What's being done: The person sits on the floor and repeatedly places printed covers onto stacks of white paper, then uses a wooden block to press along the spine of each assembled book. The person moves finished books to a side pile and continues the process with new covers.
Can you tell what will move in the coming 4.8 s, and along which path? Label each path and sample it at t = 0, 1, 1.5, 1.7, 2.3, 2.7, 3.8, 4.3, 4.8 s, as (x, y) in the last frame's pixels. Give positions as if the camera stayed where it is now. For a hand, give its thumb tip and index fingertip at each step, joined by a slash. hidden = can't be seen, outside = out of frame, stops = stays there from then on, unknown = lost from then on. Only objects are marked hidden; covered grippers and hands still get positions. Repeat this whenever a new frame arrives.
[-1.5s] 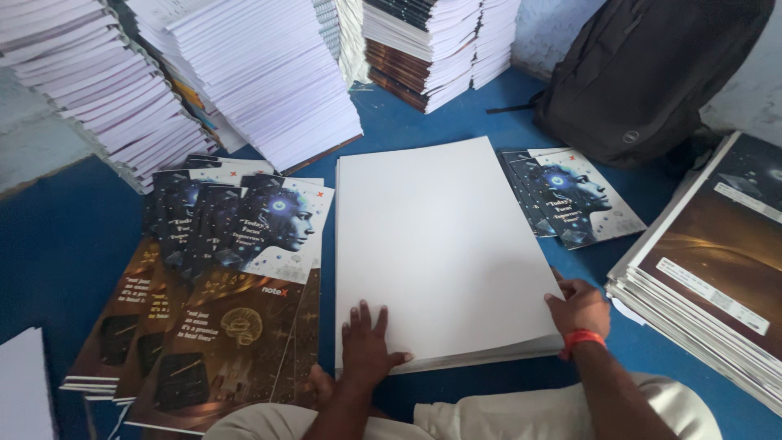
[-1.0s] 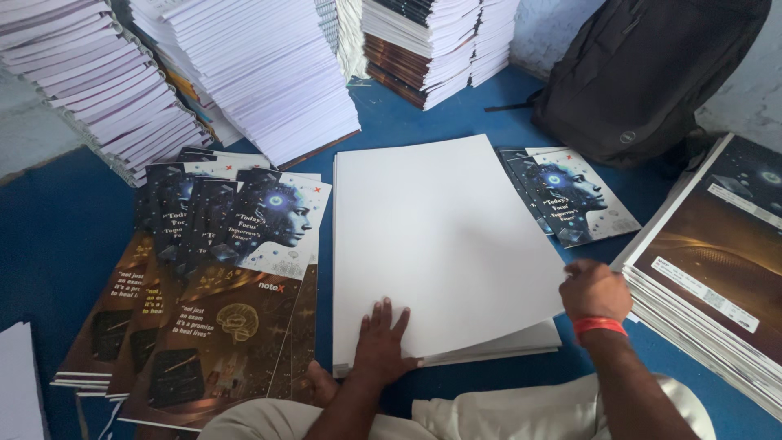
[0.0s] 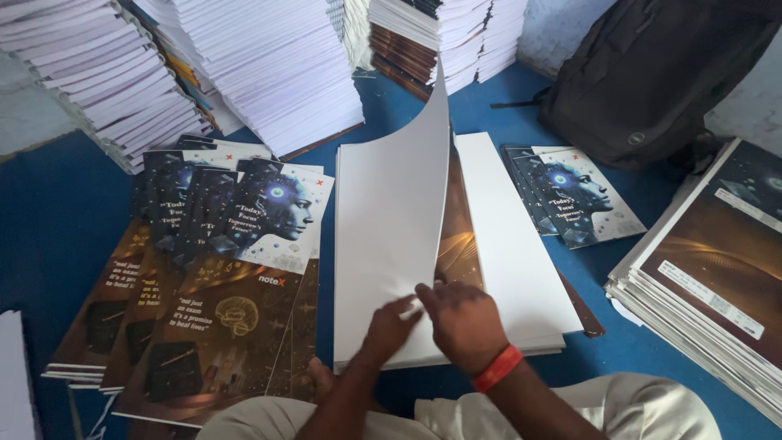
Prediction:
printed cover sheet with white inner side: (409, 232) (421, 223) (431, 222) (442, 225) (467, 210) (459, 215) (458, 218) (442, 227) (434, 228)
left hand: (424, 313)/(417, 297) (408, 256)/(409, 261) (405, 258)/(405, 268) (385, 256)/(379, 255) (391, 272)/(379, 258) (411, 299)/(401, 268) (433, 291)/(438, 275) (392, 257)/(380, 246) (390, 254)/(390, 255)
right hand: (433, 300)/(421, 284) (431, 249)/(439, 234) (442, 232)/(458, 208) (448, 224)/(453, 206) (473, 211)/(483, 190) (458, 219)/(478, 185) (452, 218)/(466, 183) (436, 234)/(448, 199) (421, 249)/(435, 209)

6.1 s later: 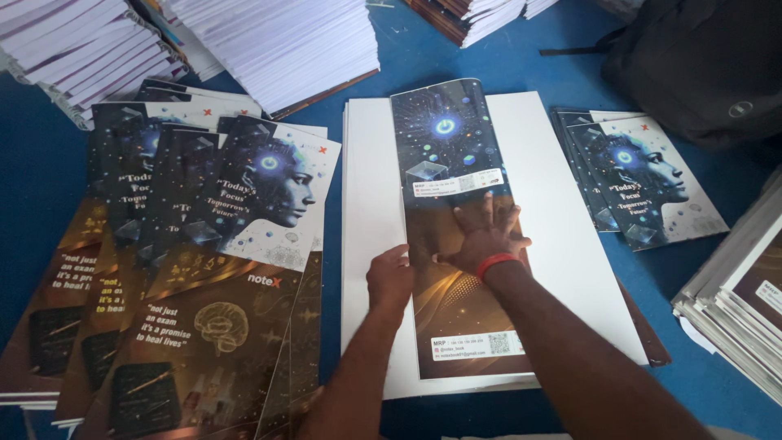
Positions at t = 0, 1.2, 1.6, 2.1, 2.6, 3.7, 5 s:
dark brown wooden block: (645, 330) hidden (639, 333) (631, 320) (622, 226) (488, 190) (512, 242)
left hand: (413, 268)/(405, 247) (421, 253)/(421, 215) (417, 246)/(420, 216) (416, 256)/(421, 214) (418, 241)/(421, 214) (432, 254)/(436, 212) (418, 244)/(435, 213)
right hand: (435, 264)/(456, 209) (573, 266)/(576, 242) (619, 310)/(633, 312) (633, 337)/(643, 330) (625, 244)/(628, 242) (496, 212)/(482, 194) (507, 266)/(495, 244)

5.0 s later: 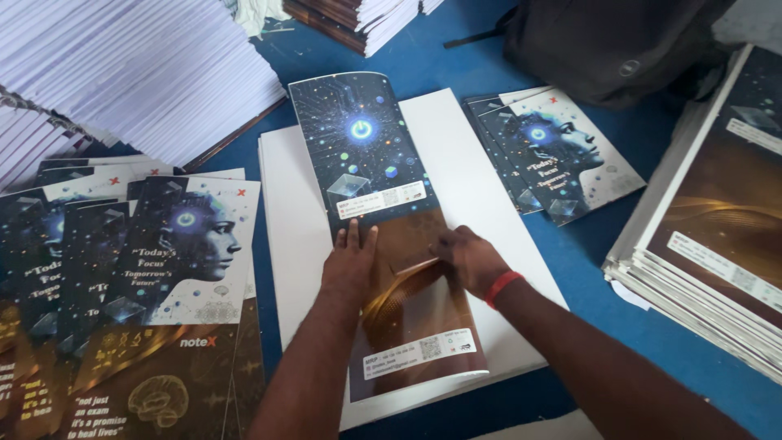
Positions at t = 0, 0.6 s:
dark brown wooden block: (420, 254) (432, 287)
right hand: (448, 267)/(432, 247) (464, 288)/(443, 272)

